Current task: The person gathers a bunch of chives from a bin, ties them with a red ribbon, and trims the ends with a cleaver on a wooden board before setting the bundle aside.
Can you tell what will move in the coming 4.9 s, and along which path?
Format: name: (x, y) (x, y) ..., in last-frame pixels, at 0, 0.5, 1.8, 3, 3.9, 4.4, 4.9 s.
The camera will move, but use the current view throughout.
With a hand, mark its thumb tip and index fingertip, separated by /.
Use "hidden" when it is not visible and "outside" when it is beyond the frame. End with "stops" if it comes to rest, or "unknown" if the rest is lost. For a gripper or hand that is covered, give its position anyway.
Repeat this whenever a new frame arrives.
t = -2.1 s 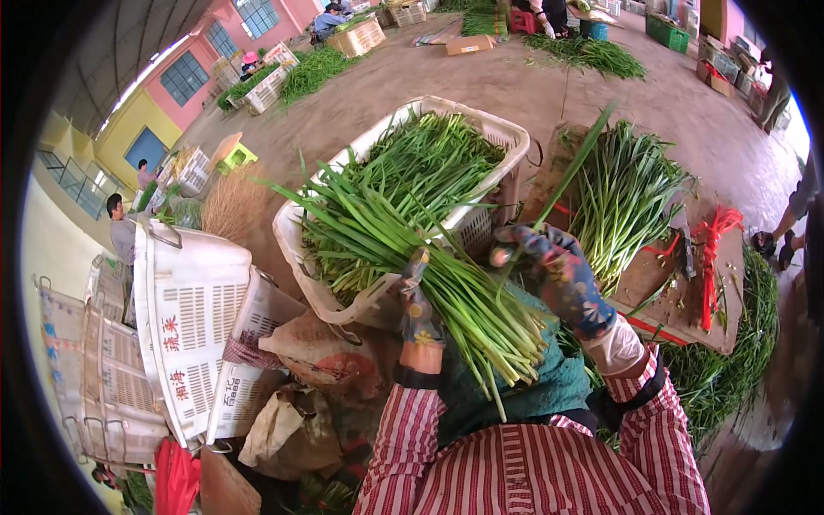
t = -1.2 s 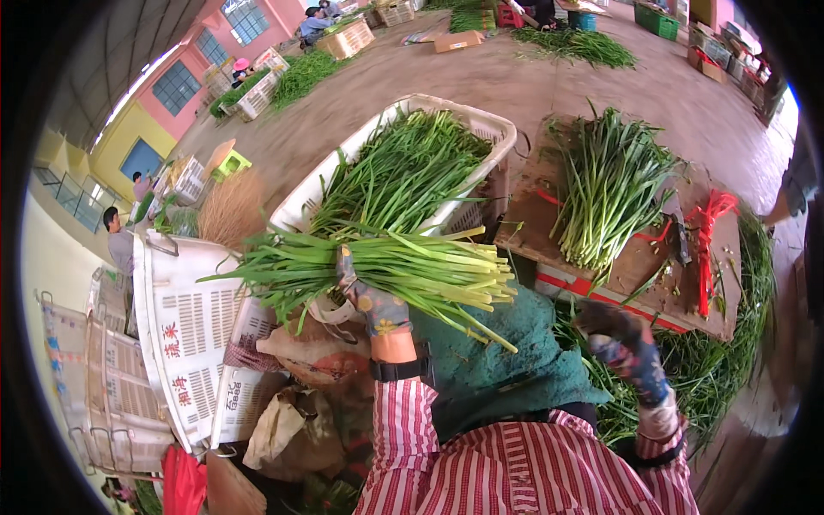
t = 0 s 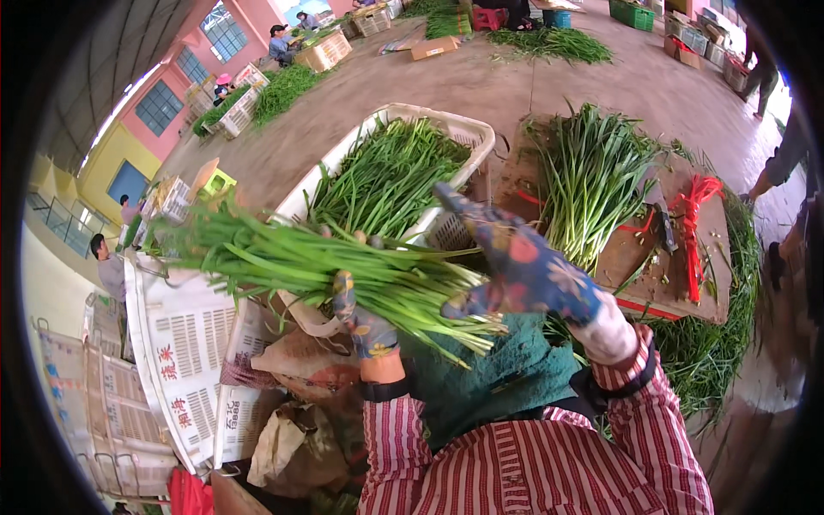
bunch of green chives: (341, 273) (383, 235) (354, 282) (368, 285) (397, 236) (487, 231) (595, 89)
left hand: (335, 269)/(328, 234) (363, 253)/(376, 233) (407, 322)/(425, 299) (415, 316)/(423, 299) (407, 355)/(421, 329) (421, 364)/(435, 335) (574, 174)/(590, 172)
right hand: (545, 328)/(547, 279) (450, 343)/(449, 286) (412, 309)/(403, 272) (530, 378)/(520, 346) (438, 322)/(420, 308) (537, 245)/(514, 231) (695, 188)/(678, 164)

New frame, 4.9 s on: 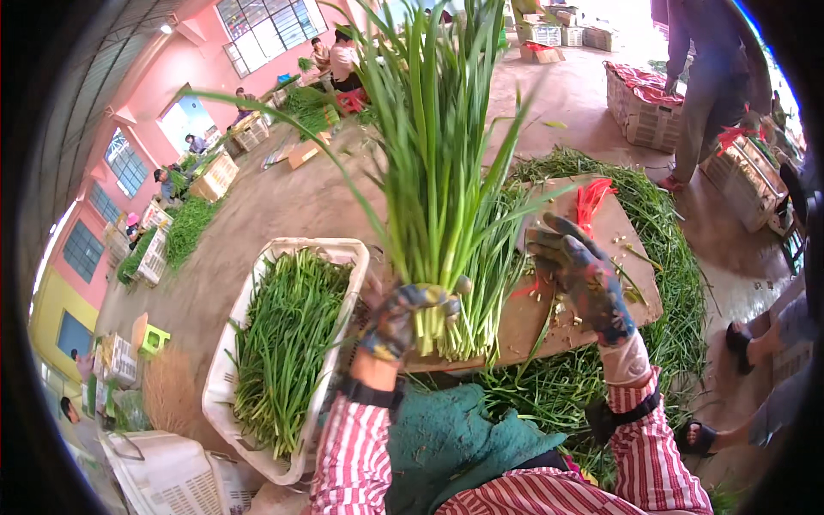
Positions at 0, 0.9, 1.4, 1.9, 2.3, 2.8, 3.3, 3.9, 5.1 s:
bunch of green chives: (431, 180) (468, 259) (463, 258) (464, 255) (463, 251) (469, 255) (470, 258) (476, 256) (477, 255)
left hand: (433, 292)/(456, 272) (417, 338)/(415, 320) (458, 329)/(460, 320) (453, 324)/(452, 330) (468, 318)/(425, 271) (480, 330)/(426, 280) (471, 322)/(426, 290) (452, 324)/(406, 291) (477, 331)/(425, 282)
right hand: (578, 240)/(552, 216) (441, 297)/(443, 295) (466, 264)/(459, 256) (497, 317)/(505, 329) (480, 301)/(486, 305) (513, 329)/(514, 321) (497, 324)/(503, 327) (457, 356)/(469, 358) (520, 302)/(529, 300)

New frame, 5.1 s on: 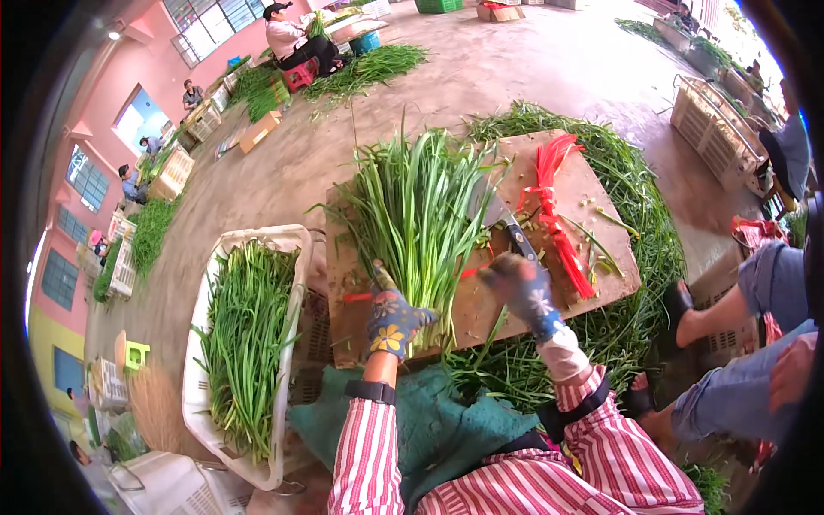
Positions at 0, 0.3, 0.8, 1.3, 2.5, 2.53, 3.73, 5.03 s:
bunch of green chives: (418, 232) (408, 235) (408, 228) (403, 222) (406, 228) (408, 227) stops
red ribbon tie: (469, 273) (461, 273) (328, 306) (329, 309) (368, 281) (372, 281) hidden (379, 277)
left hand: (427, 316)/(365, 268) (428, 317)/(363, 270) (431, 310)/(392, 271) (431, 314)/(399, 282) (379, 273)/(376, 273) (386, 274)/(382, 273) (401, 278)/(397, 278) (399, 267)/(405, 273)
right hand: (469, 282)/(481, 277) (486, 253)/(495, 251) (404, 285)/(409, 281) (403, 285)/(385, 268) (415, 284)/(400, 274) (416, 282)/(403, 273) (468, 258)/(475, 254) (413, 279)/(420, 275)

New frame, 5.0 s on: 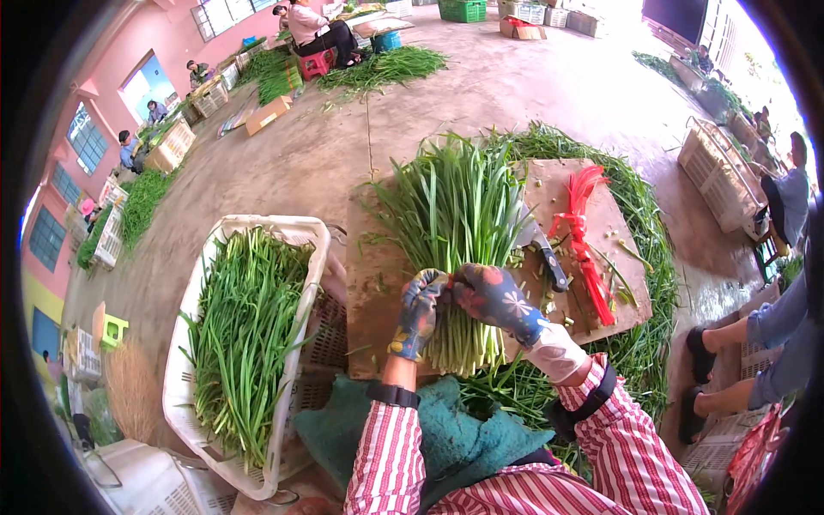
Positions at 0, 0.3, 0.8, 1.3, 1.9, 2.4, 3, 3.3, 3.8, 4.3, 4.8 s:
bunch of green chives: (457, 232) (457, 232) (457, 232) (457, 232) (470, 245) (448, 235) (283, 185) (323, 162) (467, 219) (471, 230) (473, 234)
red ribbon tie: (448, 286) (450, 284) (447, 281) (440, 291) (460, 286) (451, 298) (426, 286) (415, 281) (399, 273) (405, 287) (410, 282)
left hand: (443, 275)/(448, 281) (430, 267)/(441, 263) (416, 275)/(430, 266) (424, 303)/(413, 289) (439, 319)/(427, 309) (422, 279)/(441, 272) (300, 288)/(305, 268) (330, 288)/(341, 270) (398, 319)/(385, 247) (393, 281)/(388, 252) (419, 292)/(398, 274)
right hand: (458, 289)/(463, 286) (449, 298)/(465, 289) (463, 287)/(466, 281) (457, 280)/(465, 279) (480, 271)/(484, 277) (479, 282)/(482, 281) (413, 302)/(409, 288) (418, 304)/(417, 293) (430, 278)/(428, 290) (422, 285)/(421, 299) (411, 295)/(404, 303)

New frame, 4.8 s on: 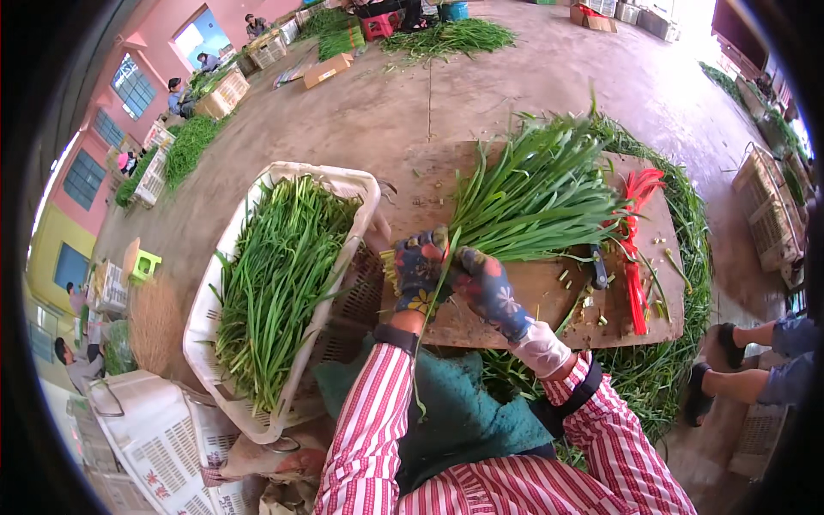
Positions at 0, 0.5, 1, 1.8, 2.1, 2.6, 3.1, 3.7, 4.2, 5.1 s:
bunch of green chives: (521, 212) (511, 209) (521, 204) (509, 202) (515, 213) (511, 209) (517, 210) (514, 209) (503, 199) (489, 201)
red ribbon tie: (450, 251) (456, 247) (462, 247) (470, 249) (469, 246) (465, 239) (464, 243) (470, 260) (473, 254) hidden
left hand: (458, 263)/(439, 242) (463, 267)/(444, 238) (469, 268)/(446, 236) (468, 273)/(446, 232) (466, 271)/(444, 232) (465, 275)/(443, 228) (469, 273)/(444, 227) (471, 273)/(453, 225) (475, 271)/(454, 248) (464, 264)/(453, 249)
right hand: (449, 265)/(442, 271) (601, 201)/(597, 189) (447, 252)/(445, 234) (495, 211)/(497, 204) (596, 235)/(599, 218) (483, 266)/(479, 258) (485, 287)/(484, 284) (474, 261)/(478, 254) (485, 266)/(483, 255) (463, 246)/(471, 241)

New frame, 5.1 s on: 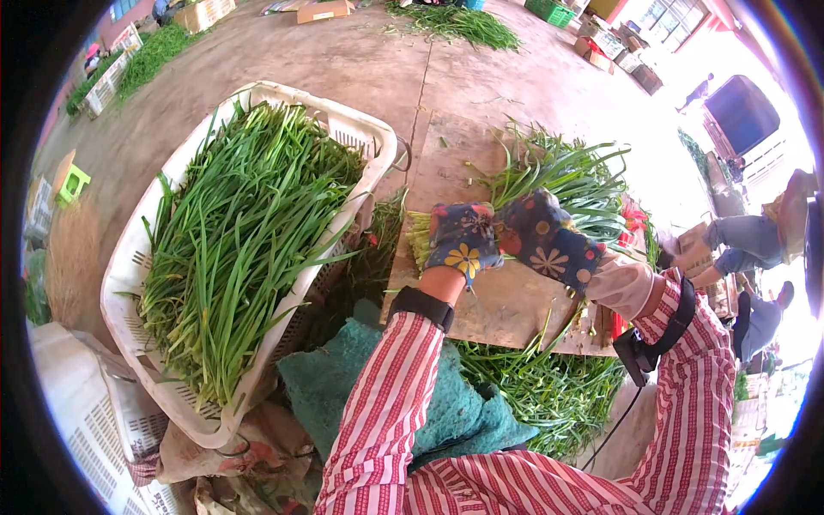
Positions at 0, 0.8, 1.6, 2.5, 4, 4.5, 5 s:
bunch of green chives: (541, 200) (534, 205) (533, 190) (585, 401) (566, 445) (511, 376) (504, 402)
red ribbon tie: hidden (497, 229) (602, 210) (603, 397) (608, 476) (510, 347) (505, 396)
left hand: (492, 253)/(484, 235) (472, 283)/(470, 212) (600, 320)/(592, 270) (523, 383)/(548, 361) (471, 479)/(439, 286) (498, 423)/(457, 269) (496, 444)/(445, 278)
right hand: (498, 235)/(505, 232) (514, 246)/(521, 248) (607, 203)/(608, 198) (604, 457)/(580, 429) (673, 413)/(643, 433) (693, 357)/(685, 307) (595, 360)/(587, 326)

